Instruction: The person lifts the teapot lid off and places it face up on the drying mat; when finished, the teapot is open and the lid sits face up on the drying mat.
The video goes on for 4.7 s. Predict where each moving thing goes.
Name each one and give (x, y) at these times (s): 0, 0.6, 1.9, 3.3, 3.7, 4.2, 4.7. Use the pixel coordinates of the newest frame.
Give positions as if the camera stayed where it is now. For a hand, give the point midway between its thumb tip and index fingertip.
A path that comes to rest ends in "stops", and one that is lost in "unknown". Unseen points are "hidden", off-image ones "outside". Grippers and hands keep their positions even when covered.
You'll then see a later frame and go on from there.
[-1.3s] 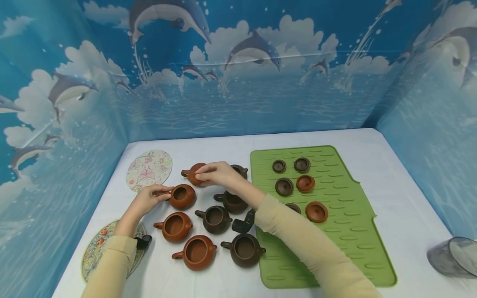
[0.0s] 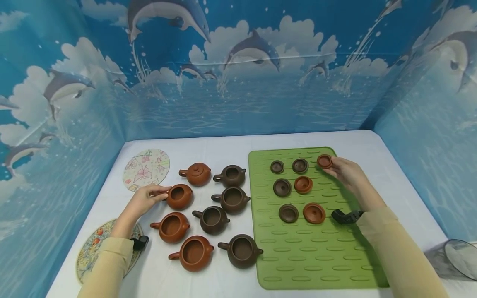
reddish-brown clay teapot lid: (197, 171) (197, 171) (197, 171) (195, 170) (195, 171) (195, 169) (204, 163)
left hand: (177, 192) (177, 191) (192, 166) (196, 169) stops
right hand: (337, 157) (335, 156) (233, 158) (204, 167) (205, 167) (202, 169) (216, 161)

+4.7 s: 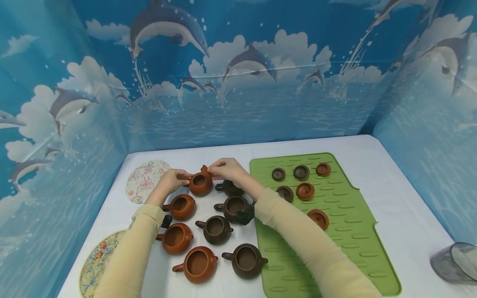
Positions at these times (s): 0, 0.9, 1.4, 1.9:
reddish-brown clay teapot lid: (205, 171) (321, 176) (330, 191) (330, 193)
right hand: (217, 170) (333, 171) (341, 185) (342, 185)

